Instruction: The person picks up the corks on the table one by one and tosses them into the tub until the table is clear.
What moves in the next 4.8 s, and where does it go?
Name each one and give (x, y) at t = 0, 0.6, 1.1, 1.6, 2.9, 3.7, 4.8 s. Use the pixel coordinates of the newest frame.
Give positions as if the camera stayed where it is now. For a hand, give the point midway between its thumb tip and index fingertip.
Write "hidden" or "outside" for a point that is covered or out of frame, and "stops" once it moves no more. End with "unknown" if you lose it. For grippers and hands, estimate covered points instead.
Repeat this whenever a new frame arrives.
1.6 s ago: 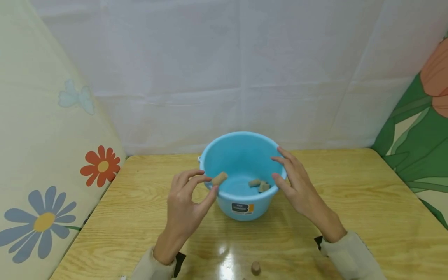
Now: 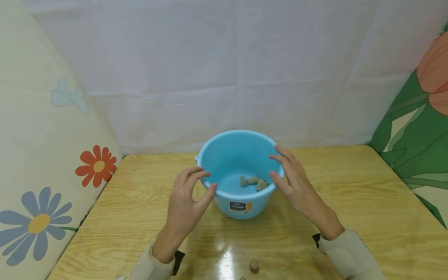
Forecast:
short brown cork: (254, 267) (254, 267) (254, 267) (254, 267) (254, 267) (254, 266) (251, 247)
left hand: (214, 182) (204, 196) (211, 209) (219, 218) (249, 248) (258, 269) (249, 245)

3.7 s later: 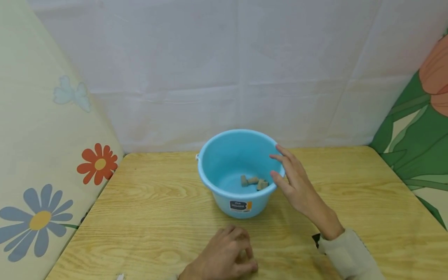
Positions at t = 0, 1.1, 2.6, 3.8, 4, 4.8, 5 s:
short brown cork: (254, 265) (251, 246) (225, 184) hidden hidden hidden hidden
left hand: (257, 268) (249, 244) (217, 185) (217, 184) (215, 187) (217, 208) (220, 213)

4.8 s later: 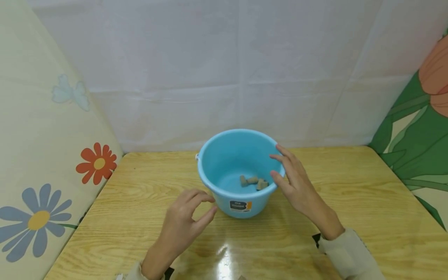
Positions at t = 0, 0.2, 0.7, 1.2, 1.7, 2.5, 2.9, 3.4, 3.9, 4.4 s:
pale mushroom-shaped cork: (242, 278) (242, 278) (242, 278) (242, 278) (242, 278) hidden hidden (243, 260) (241, 231) (237, 211)
left hand: (217, 208) (220, 213) (228, 224) (238, 243) (245, 266) outside outside (243, 261) (237, 237) (232, 217)

